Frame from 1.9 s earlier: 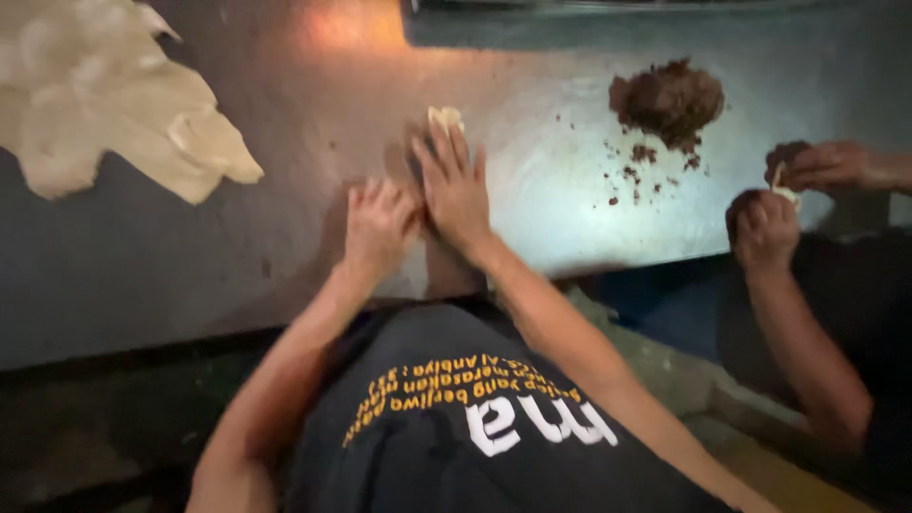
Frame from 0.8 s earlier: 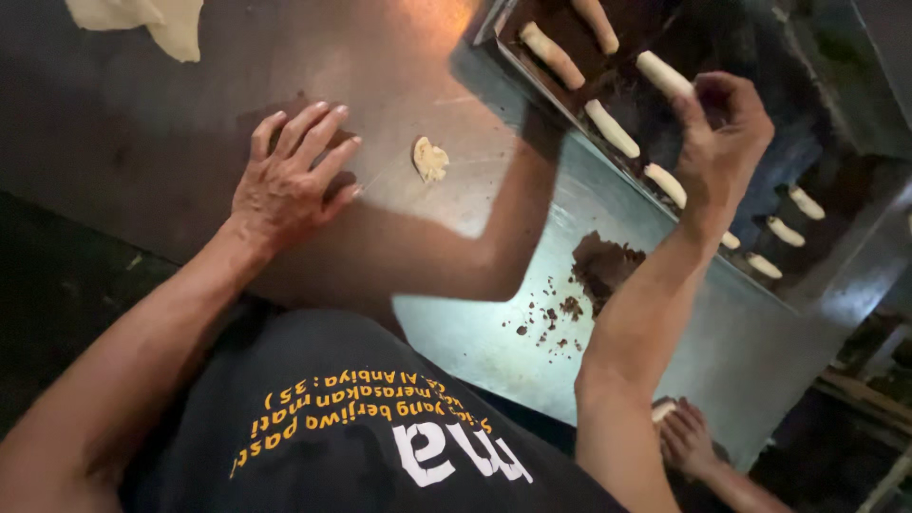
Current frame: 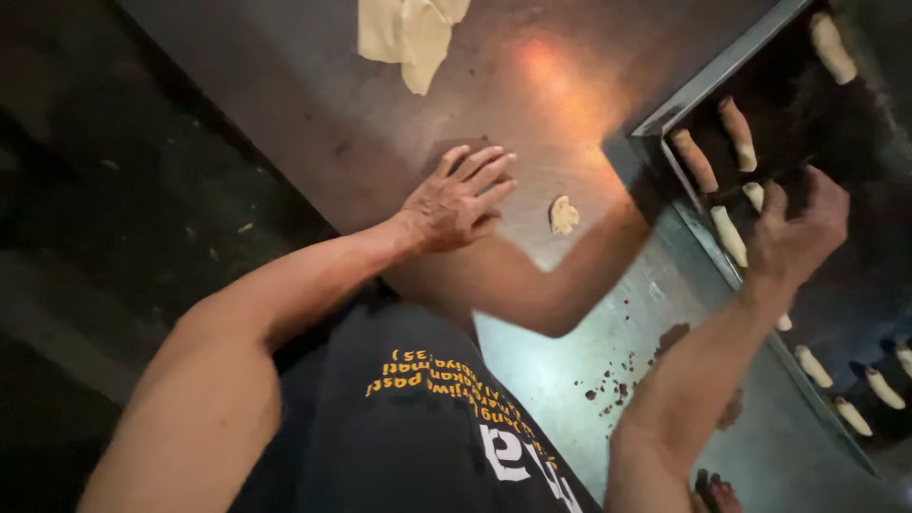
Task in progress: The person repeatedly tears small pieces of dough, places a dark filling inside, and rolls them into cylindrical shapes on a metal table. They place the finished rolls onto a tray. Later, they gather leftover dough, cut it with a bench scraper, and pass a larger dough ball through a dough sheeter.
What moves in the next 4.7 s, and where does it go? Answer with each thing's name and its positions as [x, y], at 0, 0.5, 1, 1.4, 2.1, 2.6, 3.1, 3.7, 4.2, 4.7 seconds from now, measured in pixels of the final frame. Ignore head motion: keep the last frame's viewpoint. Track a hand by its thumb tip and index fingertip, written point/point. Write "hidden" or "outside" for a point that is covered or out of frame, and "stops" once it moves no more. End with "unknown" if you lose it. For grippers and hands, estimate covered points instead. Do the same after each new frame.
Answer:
filled dough roll: hidden hidden hidden [455, 143] [508, 262] [510, 257] [503, 248] [514, 306] [565, 306] [511, 289]
left hand: [493, 222]/[509, 185] [462, 197]/[468, 182] [427, 27]/outside [444, 56]/[465, 12] [501, 221]/[510, 227] [490, 262]/[507, 250] [486, 249]/[491, 247] [533, 279]/[531, 274] [526, 361]/[553, 346] [437, 325]/[489, 302]
right hand: [769, 190]/[799, 169] [490, 118]/[496, 79] [458, 64]/[463, 43] [462, 183]/[467, 174] [502, 277]/[527, 280] [502, 302]/[535, 280] [512, 265]/[513, 255] [543, 327]/[531, 319] unknown

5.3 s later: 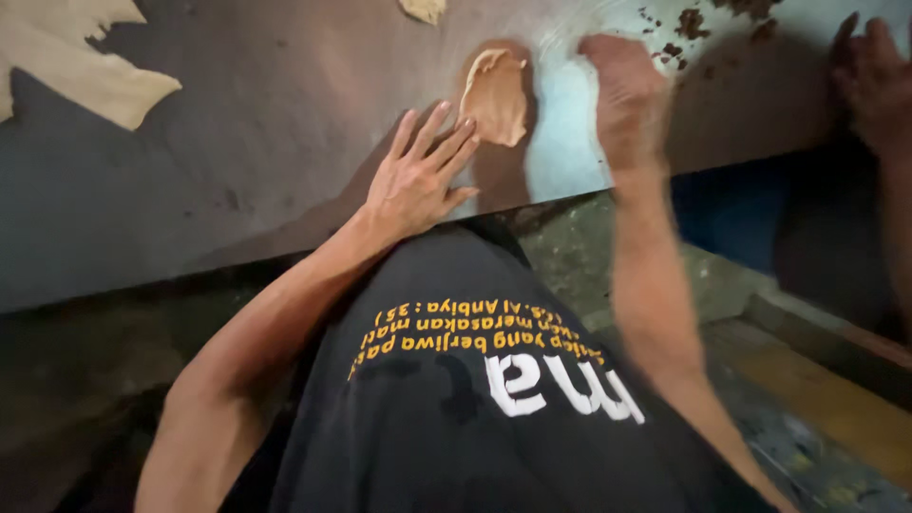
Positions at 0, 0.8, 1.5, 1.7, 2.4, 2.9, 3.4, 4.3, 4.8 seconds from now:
filled dough roll: [494, 97] [505, 91] [521, 115] [526, 117] hidden hidden outside outside outside
left hand: [472, 190]/[476, 134] [488, 151]/[505, 115] [509, 184]/[515, 145] [512, 191]/[521, 151] [492, 110]/[488, 86] [485, 89]/[479, 68] [449, 84]/[416, 39] [451, 77]/[417, 30] [474, 35]/outside
right hand: [601, 66]/[585, 51] [526, 124]/[518, 99] [542, 148]/[530, 128] [543, 156]/[533, 137] [506, 72]/[500, 31] [493, 44]/outside outside outside outside

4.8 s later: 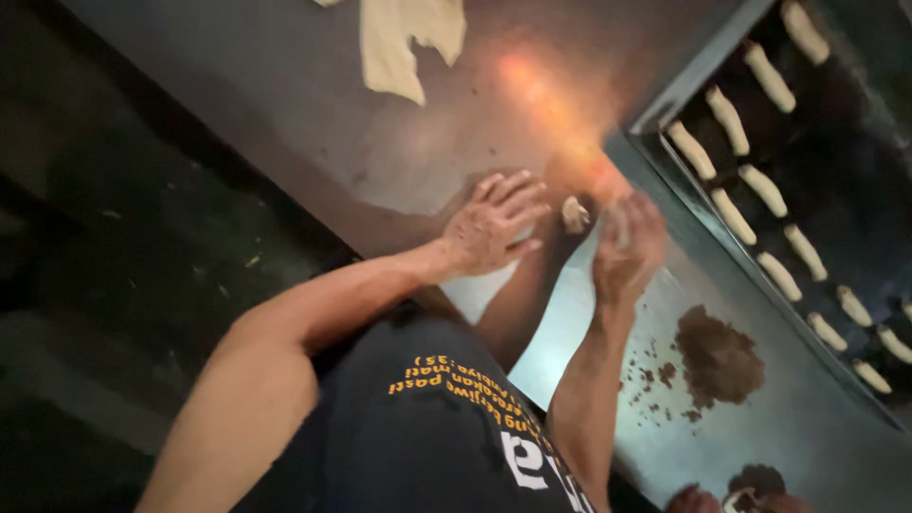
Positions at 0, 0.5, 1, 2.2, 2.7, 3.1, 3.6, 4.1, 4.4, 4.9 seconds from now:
filled dough roll: hidden hidden hidden [437, 174] [512, 277] [524, 288] [533, 327] [649, 293] [517, 292] [512, 284]
left hand: [533, 247]/[544, 208] outside outside [415, 160]/[426, 115] [501, 277]/[508, 268] [504, 277]/[512, 273] [532, 318]/[521, 304] [591, 362]/[602, 335] [467, 337]/[514, 325] [443, 337]/[495, 316]
right hand: [616, 216]/[626, 204] [517, 219]/[526, 204] [506, 215]/[516, 201] [454, 170]/[457, 156] [526, 300]/[546, 279] [529, 295]/[532, 286] [558, 340]/[559, 328] [609, 362]/[658, 370] [690, 389]/[710, 391] [661, 398]/[658, 392]

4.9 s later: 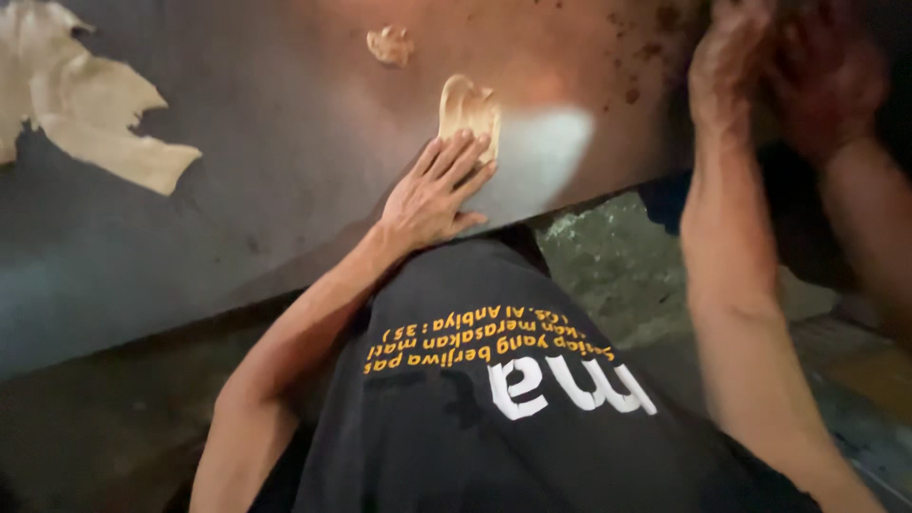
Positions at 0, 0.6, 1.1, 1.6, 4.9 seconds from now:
filled dough roll: [469, 120] [477, 108] [496, 114] [503, 126] hidden
left hand: [481, 221]/[490, 159] [456, 138]/[461, 94] [466, 182]/[482, 142] [469, 202]/[485, 165] [415, 105]/[386, 52]
right hand: outside [487, 105]/[480, 87] [504, 150]/[495, 133] [507, 168]/[496, 147] unknown

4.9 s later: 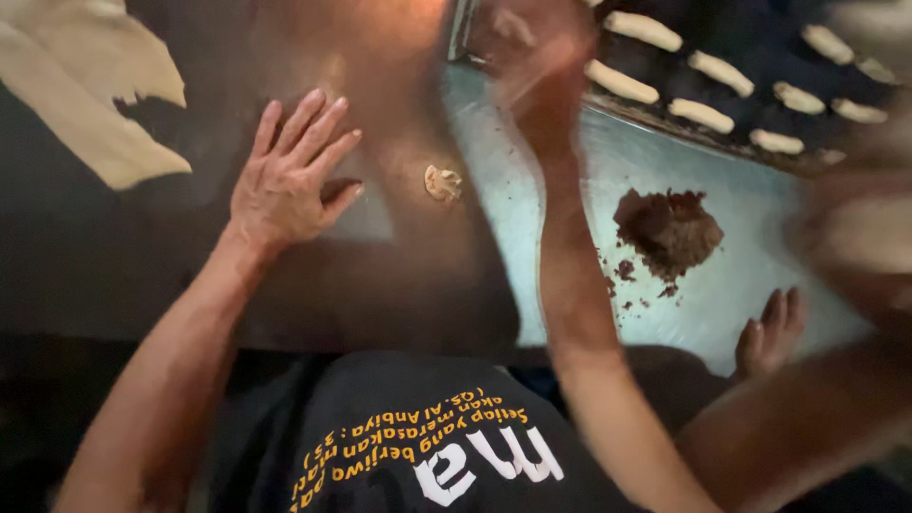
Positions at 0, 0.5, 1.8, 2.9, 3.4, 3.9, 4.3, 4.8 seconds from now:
ragged flat dough sheet: [88, 83] [88, 83] [145, 104] [169, 130] [169, 130] [169, 130] hidden hidden
small dough scrap: [442, 182] [442, 182] [442, 182] [442, 182] [442, 182] [442, 182] [430, 199] [339, 199]
large crumpled dough mass: hidden hidden hidden outside hidden [75, 39] [171, 121] [157, 131]
left hand: [355, 188]/[354, 134] [369, 205]/[373, 161] [52, 119]/[17, 51] outside outside outside outside [186, 113]/outside

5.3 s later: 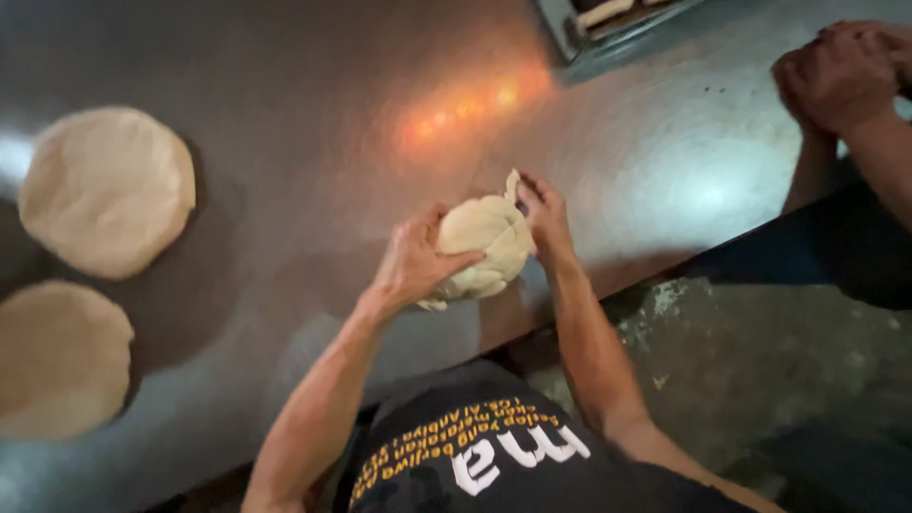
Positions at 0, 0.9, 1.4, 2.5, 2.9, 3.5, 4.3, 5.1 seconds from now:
small dough scrap: [513, 185] [472, 250] [472, 250] [472, 250] [472, 250] [472, 250] [472, 250] [478, 267]
large crumpled dough mass: [479, 248] [380, 246] [379, 264] [394, 298] [399, 302] [371, 299] [360, 297] [360, 297]
left hand: [478, 248]/[455, 209] [386, 299]/[368, 280] [377, 296]/[360, 277] [360, 263]/[357, 250] [358, 292]/[355, 272] [132, 316]/[113, 305] [396, 211]/[382, 192] [365, 203]/[385, 213]
right hand: [521, 185]/[515, 173] [434, 234]/[430, 210] [456, 246]/[460, 239] [369, 252]/[349, 234] [376, 256]/[369, 257] [409, 240]/[402, 224] [409, 216]/[405, 193] [490, 268]/[487, 257]

